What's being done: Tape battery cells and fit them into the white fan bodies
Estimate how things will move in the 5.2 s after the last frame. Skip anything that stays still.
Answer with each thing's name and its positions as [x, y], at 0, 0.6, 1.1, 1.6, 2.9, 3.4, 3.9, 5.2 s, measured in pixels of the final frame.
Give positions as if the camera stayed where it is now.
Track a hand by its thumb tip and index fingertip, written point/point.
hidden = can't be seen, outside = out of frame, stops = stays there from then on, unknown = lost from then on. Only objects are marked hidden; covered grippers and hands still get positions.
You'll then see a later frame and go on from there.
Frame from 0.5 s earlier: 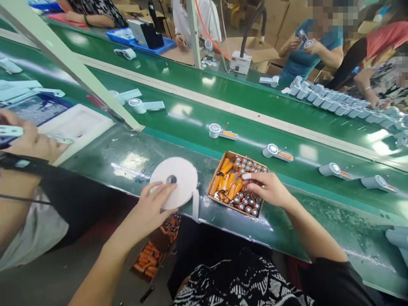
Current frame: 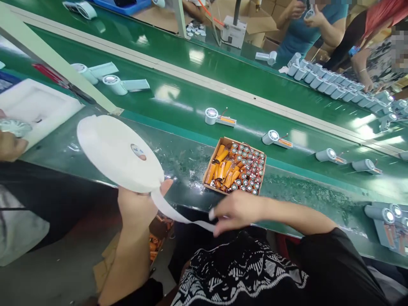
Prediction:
white tape roll: [122, 154] [187, 163] [193, 162] [220, 177] [168, 159] stops
orange battery cell: hidden [225, 147] [232, 151] [285, 147] [258, 107] [214, 105] [219, 113] [233, 125]
white fan body: [122, 84] [122, 84] [122, 84] [122, 84] [205, 115] [209, 114] [211, 116] [241, 123]
left hand: [173, 176]/[150, 158] [182, 184]/[191, 167] [189, 186]/[203, 170] [224, 201]/[230, 185] [196, 118]/[199, 120] [205, 120]/[206, 118] [212, 117]/[212, 117] [167, 187]/[167, 173]
right hand: [213, 223]/[215, 213] [225, 151]/[222, 143] [229, 151]/[227, 142] [285, 148]/[287, 142] [262, 125]/[269, 116] [218, 115]/[215, 109] [223, 120]/[222, 117] [262, 182]/[260, 179]

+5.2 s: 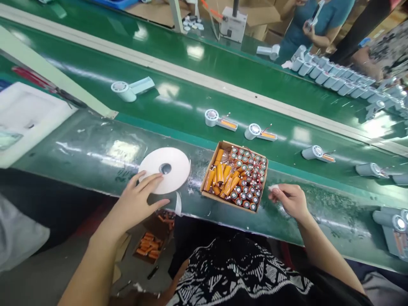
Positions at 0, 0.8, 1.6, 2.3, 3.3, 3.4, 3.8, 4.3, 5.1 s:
white tape roll: [165, 169] hidden [183, 193] [183, 198] [164, 184] stops
orange battery cell: hidden hidden [208, 208] [218, 219] [296, 181] [295, 178] [219, 103] [192, 111] [220, 133]
white fan body: [131, 88] [131, 88] [131, 88] [131, 88] [165, 90] [170, 94] [190, 112] [183, 110] [209, 129]
right hand: [262, 191]/[261, 188] [203, 260]/[207, 246] [218, 189]/[213, 183] [222, 194]/[227, 174] [291, 183]/[304, 177] [291, 178]/[303, 173] [221, 115]/[223, 104] [200, 121]/[199, 119] [253, 202]/[260, 211]

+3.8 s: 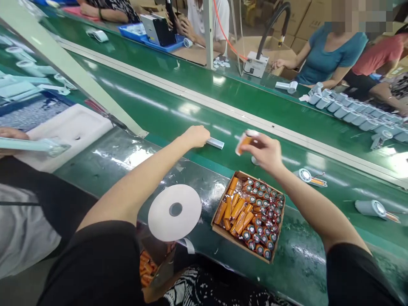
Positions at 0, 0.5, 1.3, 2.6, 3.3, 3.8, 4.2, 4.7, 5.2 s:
white tape roll: [175, 211] [175, 211] [175, 210] [193, 204] [190, 207] [194, 203] [200, 208] [208, 210] [215, 215]
orange battery cell: [244, 144] [214, 140] [248, 184] stops
orange battery cell: hidden hidden hidden hidden [238, 209] [261, 199] [254, 215] [245, 217] [261, 224]
white fan body: [212, 142] [206, 140] [238, 178] stops
left hand: [204, 144]/[205, 143] [212, 134]/[211, 135] [170, 229]/[180, 210] [202, 233]/[196, 211] [194, 235]/[192, 215] [192, 231]/[197, 216] [194, 232]/[204, 220] [197, 235]/[215, 221] [204, 242]/[228, 232]
right hand: [241, 147]/[244, 137] [218, 146]/[216, 144] [270, 250]/[276, 261] [237, 214]/[234, 208] [238, 217]/[234, 213] [262, 200]/[250, 187] [255, 226]/[243, 204] [237, 230]/[238, 206] [253, 232]/[261, 235]

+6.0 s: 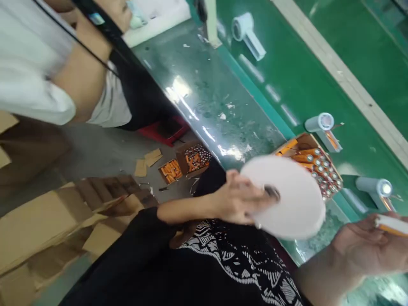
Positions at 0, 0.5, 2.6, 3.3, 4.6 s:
white tape roll: [282, 196] [237, 127] [237, 127] [237, 127] [241, 127]
orange battery cell: [341, 211] [312, 203] [347, 236] [337, 101] outside
white fan body: [247, 34] [247, 34] [309, 80] [311, 105] [367, 135]
left hand: [256, 211]/[271, 197] [240, 165]/[246, 155] [286, 77]/[291, 82] [308, 96]/[304, 98] [239, 155]/[244, 137]

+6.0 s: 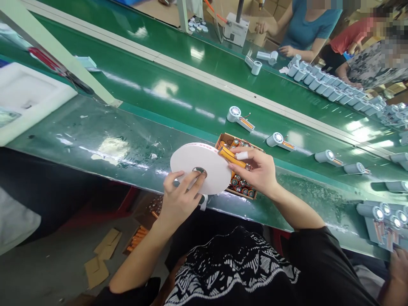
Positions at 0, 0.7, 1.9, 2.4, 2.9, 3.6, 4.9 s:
white tape roll: [200, 169] [211, 179] [177, 162] stops
orange battery cell: [232, 157] [264, 157] hidden hidden [281, 163] [254, 114] [271, 129]
white fan body: [84, 63] [84, 63] [84, 63] [166, 92] [231, 116] [238, 116] [248, 119]
left hand: [195, 187]/[207, 172] [223, 202]/[223, 187] [141, 87]/[135, 84] unknown
right hand: [228, 167]/[233, 161] [250, 171]/[263, 153] unknown

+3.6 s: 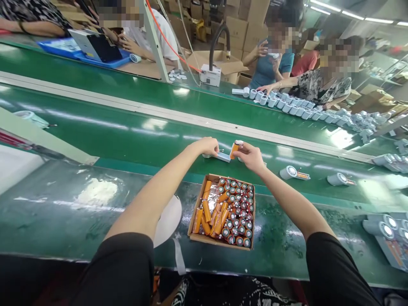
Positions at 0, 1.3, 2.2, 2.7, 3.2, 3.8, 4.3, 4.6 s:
white tape roll: [168, 218] [156, 218] [154, 221] [165, 223] [179, 223] [193, 236] [149, 227] [149, 227]
orange battery cell: [235, 150] [250, 173] stops
orange battery cell: hidden hidden [207, 196] [208, 202] [207, 206] [244, 207] [288, 202] [288, 210]
white fan body: [219, 155] [218, 183] stops
white fan body: [31, 119] [31, 119] [31, 119] [31, 119] [31, 119] [31, 119] [31, 119] [148, 137]
left hand: [215, 156]/[215, 155] [162, 239]/[165, 214] [174, 242]/[156, 219] [160, 251]/[167, 234] [168, 248]/[184, 229] [210, 258]/[213, 247] [131, 195]/[136, 190] [156, 147]/[151, 135]
right hand: [231, 153]/[231, 146] [225, 211]/[224, 212] [195, 215]/[208, 206] [216, 213]/[215, 208] [212, 224]/[211, 216] [234, 211]/[244, 190] [279, 210]/[292, 197] [281, 214]/[291, 201]

